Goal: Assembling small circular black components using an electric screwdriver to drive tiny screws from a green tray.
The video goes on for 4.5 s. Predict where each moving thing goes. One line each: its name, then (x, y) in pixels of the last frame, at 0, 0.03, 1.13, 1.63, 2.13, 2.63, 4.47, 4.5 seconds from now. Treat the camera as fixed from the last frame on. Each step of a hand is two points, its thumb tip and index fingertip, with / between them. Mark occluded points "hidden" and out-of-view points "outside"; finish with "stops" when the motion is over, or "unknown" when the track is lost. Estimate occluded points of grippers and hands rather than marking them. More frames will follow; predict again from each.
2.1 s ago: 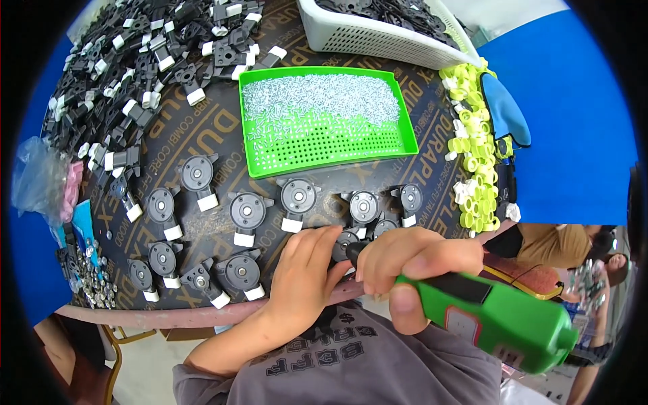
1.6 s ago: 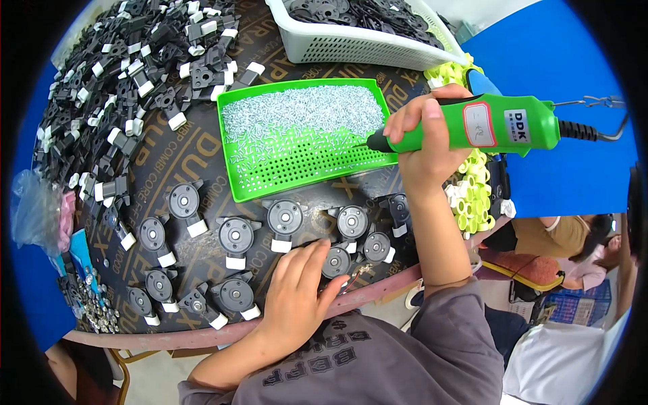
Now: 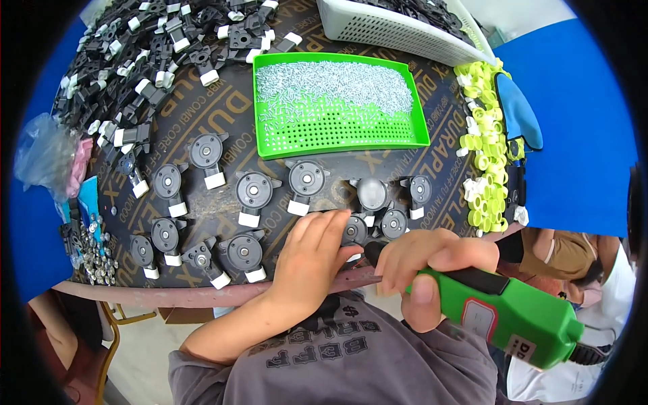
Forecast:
green electric screwdriver: (491, 307) (489, 303) (499, 116) (504, 262) (488, 238) (523, 167) (484, 252) (480, 247)
round black component with white tab: (306, 179) (306, 179) (325, 206) (324, 204) (329, 204) stops
left hand: (355, 251)/(348, 210) (355, 251)/(347, 210) (329, 232)/(326, 200) (333, 230)/(323, 202) (328, 229)/(327, 205) (333, 227)/(326, 204) (331, 229)/(318, 191) (330, 229)/(319, 191)
right hand: (409, 296)/(443, 261) (405, 295)/(440, 257) (447, 88)/(459, 75) (435, 261)/(482, 214) (391, 229)/(420, 189) (486, 149)/(491, 115) (362, 251)/(396, 199) (354, 251)/(386, 202)

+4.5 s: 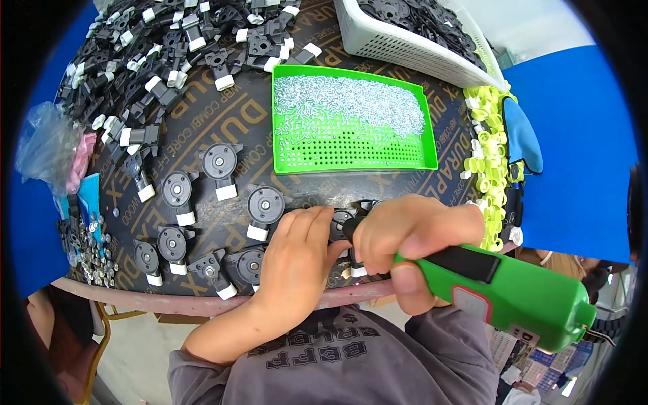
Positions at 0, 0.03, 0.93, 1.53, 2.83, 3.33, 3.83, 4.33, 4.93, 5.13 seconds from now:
green electric screwdriver: (486, 287) (483, 282) (497, 141) (535, 199) (519, 296) (497, 294) (491, 286) (514, 158) (485, 137) (483, 140)
round black component with white tab: (266, 205) (266, 205) (266, 205) (266, 205) (266, 205) (266, 205) (266, 205) (271, 204) (301, 221) (301, 221)
left hand: (338, 246)/(330, 210) (337, 247)/(330, 210) (348, 248)/(332, 210) (347, 241)/(335, 200) (344, 244)/(346, 233) (342, 241)/(342, 203) (349, 239)/(345, 203) (267, 219)/(260, 186) (306, 240)/(289, 197) (305, 242)/(295, 201)
right hand: (380, 279)/(418, 238) (374, 279)/(410, 241) (452, 113)/(463, 95) (508, 173)/(520, 146) (493, 310)/(515, 268) (424, 293)/(455, 258) (401, 265)/(422, 238) (478, 123)/(491, 110) (433, 108)/(447, 89) (433, 111)/(447, 94)

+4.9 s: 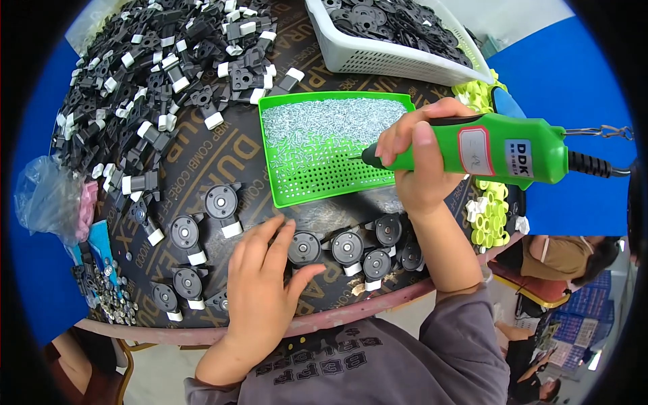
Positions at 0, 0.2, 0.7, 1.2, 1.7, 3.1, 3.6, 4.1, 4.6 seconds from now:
green electric screwdriver: (473, 148) (471, 152) (527, 277) (453, 306) (457, 281) (452, 328) (442, 314) (478, 128) (463, 121)
round black component with white tab: (304, 248) (304, 248) (320, 249) stops
left hand: (312, 265)/(289, 228) (311, 267)/(296, 230) (325, 266)/(310, 231) (325, 266)/(311, 230) (327, 267)/(310, 234) (315, 270)/(305, 236) (316, 268)/(307, 245) (323, 270)/(309, 236) (323, 275)/(309, 235)
right hand: (417, 126)/(429, 103) (417, 129)/(429, 108) (505, 266)/(521, 210) (366, 295)/(388, 260) (362, 272)/(390, 236) (374, 315)/(407, 269) (322, 294)/(349, 267) (423, 105)/(436, 85) (408, 101)/(421, 81)

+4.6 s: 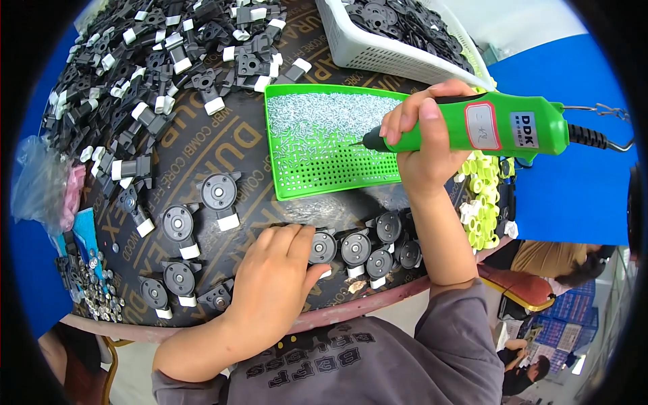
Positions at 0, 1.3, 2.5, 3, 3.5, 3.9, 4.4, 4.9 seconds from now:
green electric screwdriver: (474, 126) (502, 317) (561, 201) (576, 195) (572, 176) (571, 176) (554, 159) (559, 154)
round black component with white tab: (320, 247) (336, 246) (344, 239) stops
heap of tiny silver screws: (332, 114) (332, 114) (332, 114) (361, 118) (368, 119) (384, 121) (366, 121) (373, 126)
left hand: (321, 271)/(308, 230) (337, 274)/(328, 226) (277, 187)/(292, 163) (285, 135)/(293, 133) (304, 151)/(303, 171) (338, 146)/(350, 161) (371, 147)/(397, 148) (320, 145)/(356, 132)
right hand: (423, 101)/(436, 83) (443, 334)/(473, 279) (556, 185)/(560, 143) (569, 177)/(571, 137) (545, 149)/(546, 119) (540, 143)/(544, 117) (508, 130)/(515, 107) (520, 124)/(523, 103)

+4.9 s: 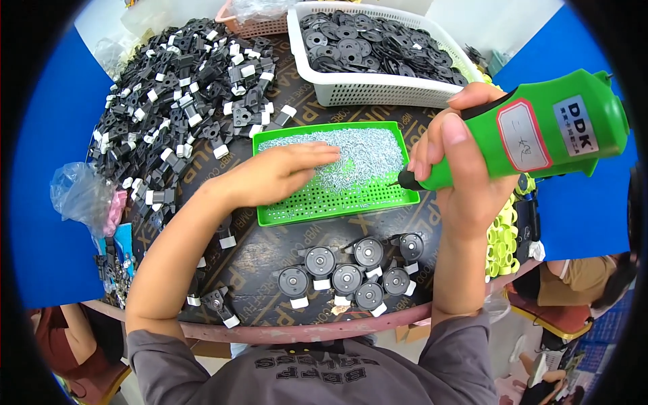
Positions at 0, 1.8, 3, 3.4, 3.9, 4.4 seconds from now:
green electric screwdriver: (516, 137) (521, 136) (511, 126) (510, 120) (518, 122) (481, 118)
left hand: (304, 179)/(337, 164) (360, 175)/(386, 176) (310, 218)/(323, 191) (280, 196)/(292, 197) (356, 172)/(372, 178) (340, 144)/(352, 174)
right hand: (445, 117)/(452, 92) (444, 115)/(455, 87) (435, 111)/(443, 86) (436, 104)/(444, 85) (444, 105)/(455, 86) (402, 116)/(413, 97)

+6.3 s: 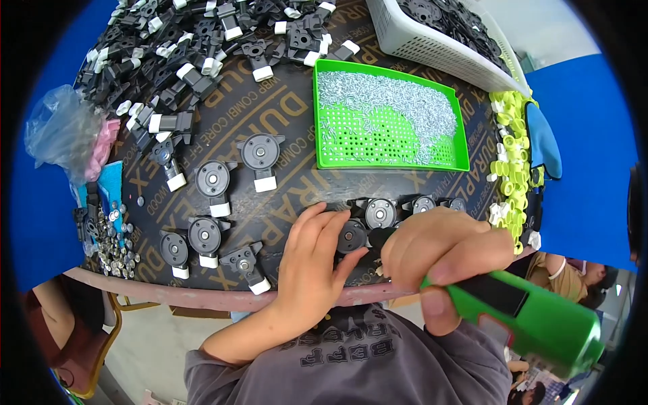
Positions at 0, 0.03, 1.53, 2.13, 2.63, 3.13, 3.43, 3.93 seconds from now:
green electric screwdriver: (496, 304) (496, 305) (527, 157) (491, 315) (494, 312) (524, 149) (524, 151) (500, 333)
right hand: (402, 300)/(433, 267) (399, 298)/(431, 266) (493, 124)/(506, 109) (420, 316)/(464, 283) (405, 310)/(445, 274) (487, 116)/(498, 100) (484, 117)/(495, 102) (431, 352)/(484, 314)

